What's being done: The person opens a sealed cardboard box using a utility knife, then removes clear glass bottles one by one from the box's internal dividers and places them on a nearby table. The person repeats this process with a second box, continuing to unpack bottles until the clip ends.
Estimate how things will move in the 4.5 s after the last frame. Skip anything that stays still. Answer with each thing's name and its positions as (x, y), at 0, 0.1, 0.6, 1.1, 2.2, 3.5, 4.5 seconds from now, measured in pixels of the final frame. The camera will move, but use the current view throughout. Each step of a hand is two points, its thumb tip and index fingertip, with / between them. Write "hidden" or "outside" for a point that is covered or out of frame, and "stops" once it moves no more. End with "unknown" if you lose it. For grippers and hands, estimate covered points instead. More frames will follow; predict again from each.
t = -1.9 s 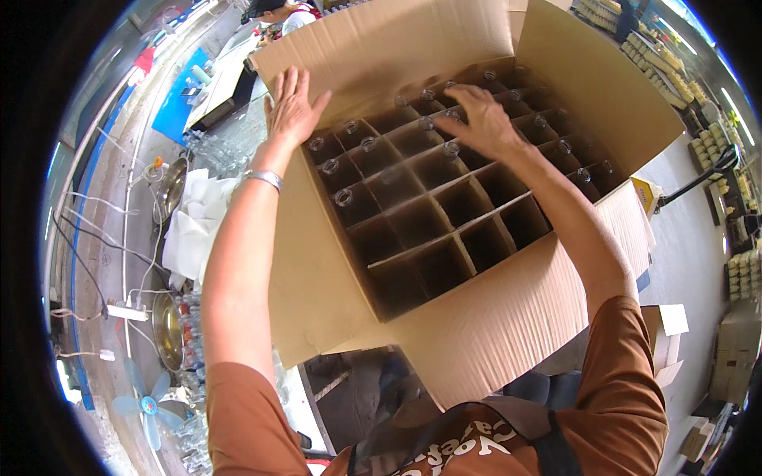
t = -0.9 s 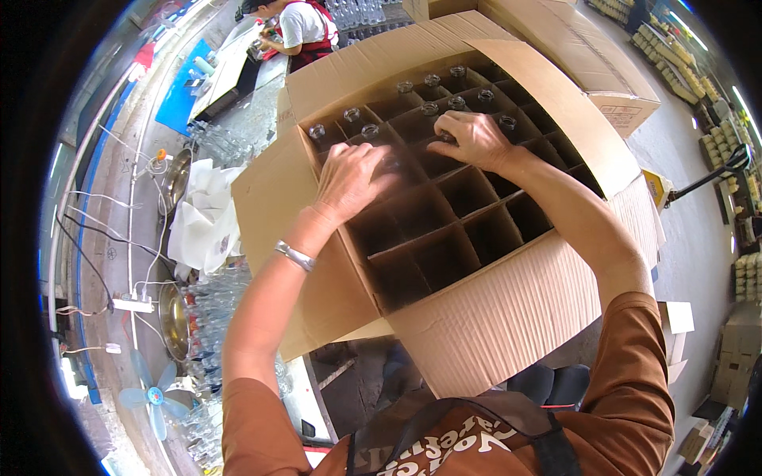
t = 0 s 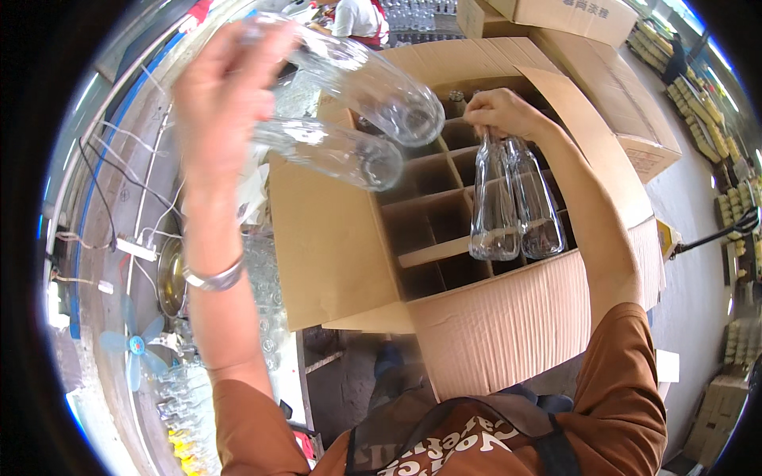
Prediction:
bunch of clear glass bottles: (345, 119) (287, 125) (226, 360) (255, 351) (240, 364) (243, 335) hidden
bunch of clear glass bottles: (514, 202) (502, 204) (490, 198) (407, 167) (279, 363) (290, 346) (279, 264)
left hand: (285, 39)/(283, 38) (175, 87)/(176, 60) (194, 341)/(186, 337) (247, 333)/(239, 330) (235, 356)/(230, 352) (245, 329)/(240, 320) (249, 370)/(242, 361)
right hand: (466, 118)/(467, 118) (438, 133)/(444, 133) (406, 146)/(420, 133) (312, 48)/(330, 13) (254, 352)/(251, 342) (271, 332)/(278, 327) (255, 225)/(263, 221)

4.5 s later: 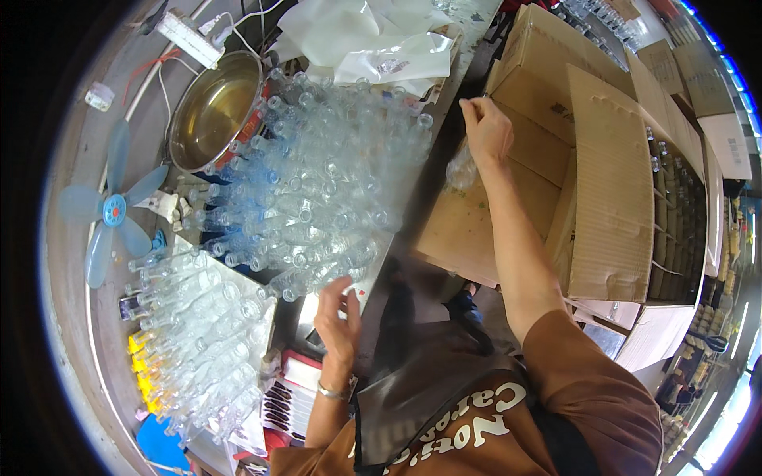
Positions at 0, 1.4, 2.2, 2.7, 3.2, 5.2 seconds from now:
cardboard box with dividers: (661, 208) (661, 208) (659, 232) (644, 212) (640, 205) (660, 226)
bunch of clear glass bottles: hidden hidden (686, 231) (686, 231) (694, 219) (421, 406)
bunch of clear glass bottles: hidden hidden hidden hidden (691, 268) (667, 300)
left hand: (350, 293)/(348, 279) (530, 284)/(545, 279) (618, 300)/(632, 289) (680, 285)/(692, 267) (698, 227)/(697, 221) (422, 400)/(379, 396)
right hand: (462, 102)/(470, 104) outside/(596, 9) (703, 251)/(709, 247) (688, 272)/(697, 260) (688, 270)/(691, 269) (731, 288)/(737, 261)

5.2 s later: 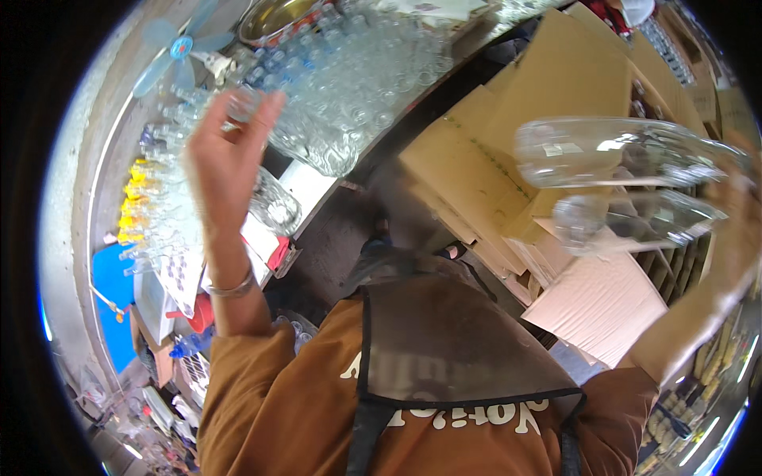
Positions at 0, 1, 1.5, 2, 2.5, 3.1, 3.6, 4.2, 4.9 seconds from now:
bunch of clear glass bottles: (292, 161) (212, 184) (212, 161) (216, 150) (216, 148) (208, 151) (202, 159) hidden hidden
bunch of clear glass bottles: (625, 181) (361, 173) (211, 158) (212, 136) (218, 140) (235, 137) (221, 146) hidden hidden
left hand: (284, 101)/(264, 106) (186, 154)/(182, 154) (191, 144)/(188, 143) (210, 134)/(199, 128) (206, 137)/(202, 128) (204, 138)/(197, 126) (265, 162)/(254, 172) (275, 165)/(268, 173) (574, 287)/(633, 258)
right hand: (720, 162)/(725, 143) (375, 159)/(377, 142) (216, 146)/(213, 123) (193, 115)/(200, 94) (184, 112)/(193, 94) (213, 124)/(221, 105) (202, 134)/(204, 122) (183, 118)/(187, 105) (670, 264)/(678, 265)

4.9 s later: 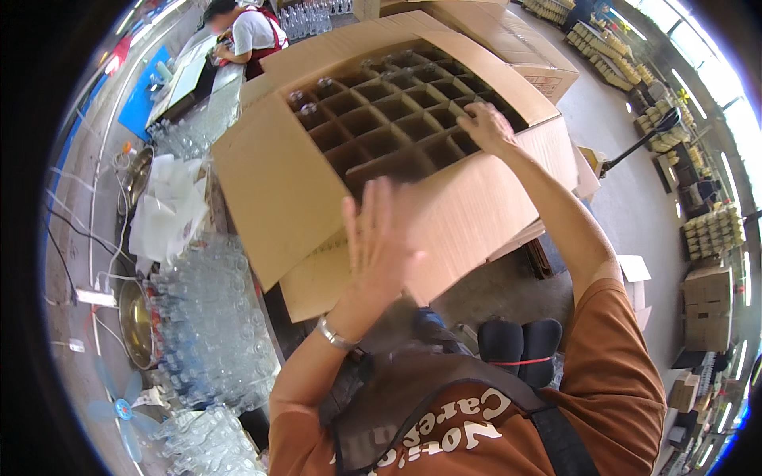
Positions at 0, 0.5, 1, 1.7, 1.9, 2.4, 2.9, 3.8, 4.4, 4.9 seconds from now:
cardboard box with dividers: (402, 125) (422, 121) (418, 114) stops
bunch of clear glass bottles: hidden (395, 76) (405, 74) (407, 64) (379, 37) (332, 148) (353, 119) (229, 305) (283, 221) (281, 219)
bunch of clear glass bottles: hidden (506, 118) (530, 93) (516, 117) (521, 116) (538, 77) (565, 104) (315, 310) (304, 232) (305, 217)
left hand: (421, 252)/(405, 188) (390, 233)/(361, 175) (414, 79)/(400, 58) (414, 34)/(404, 34) outside (371, 87)/(355, 84) (358, 56)/(347, 48) (217, 254)/(205, 248) (284, 194)/(278, 190) (282, 200)/(276, 186)
right hand: (461, 119)/(469, 107) (513, 103)/(512, 94) (556, 48)/(544, 54) (470, 89)/(471, 86) (480, 89)/(482, 87) (545, 39)/(540, 34) (596, 74)/(589, 56) (304, 307)/(299, 295) (300, 208)/(302, 199) (298, 189)/(302, 180)

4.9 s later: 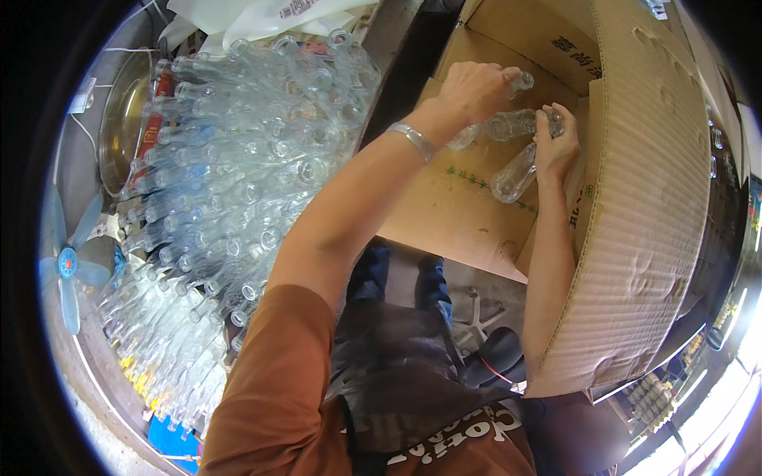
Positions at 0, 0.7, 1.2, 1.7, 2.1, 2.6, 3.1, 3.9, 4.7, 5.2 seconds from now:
bunch of clear glass bottles: (479, 113) (482, 85) (489, 84) (487, 81) (482, 83) (483, 86) (490, 88) (494, 88) hidden hidden
bunch of clear glass bottles: (514, 149) (521, 145) (528, 135) (529, 130) stops
left hand: (512, 102)/(516, 73) (527, 82)/(512, 61) (515, 40)/(502, 36) (475, 45)/(477, 50) (464, 71)/(452, 56) (460, 118)/(449, 92) (476, 125)/(449, 91) (526, 66)/(526, 54) (508, 28)/(503, 25) (706, 265)/(716, 164)
right hand: (539, 112)/(550, 105) (539, 111)/(554, 100) (569, 115)/(575, 113) (564, 131)/(570, 126) (559, 133)/(561, 129) (547, 156)/(559, 153) (468, 214)/(486, 190) (454, 229)/(479, 198) (461, 233)/(482, 207) (508, 415)/(507, 396)

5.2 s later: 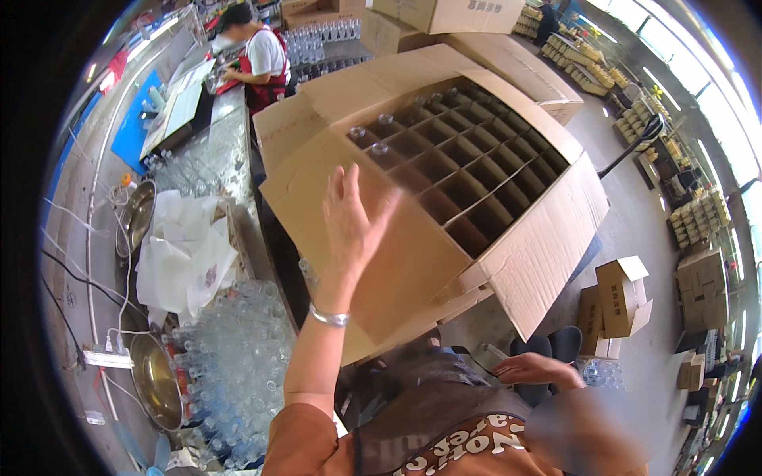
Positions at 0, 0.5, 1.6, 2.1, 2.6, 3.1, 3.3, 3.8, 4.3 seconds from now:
cardboard box with dividers: (452, 173) (467, 167) (444, 172) stops
bunch of clear glass bottles: (374, 134) (374, 134) (353, 131) (381, 115) (344, 230) (317, 350) (327, 311) (336, 263) (322, 271)
bunch of clear glass bottles: hidden hidden (487, 99) (539, 88) (534, 210) (397, 376) (393, 337) (370, 287) (359, 286)
left hand: (396, 195)/(351, 166) (432, 200)/(400, 163) (373, 127)/(355, 125) (384, 78)/(357, 80) unknown
right hand: (503, 379)/(495, 370) (494, 142)/(497, 131) (485, 94)/(488, 85) (553, 42)/(555, 41) (607, 115)/(571, 100) (387, 355)/(384, 339) (388, 307)/(390, 294) (362, 258)/(365, 248) (348, 261)/(352, 250)

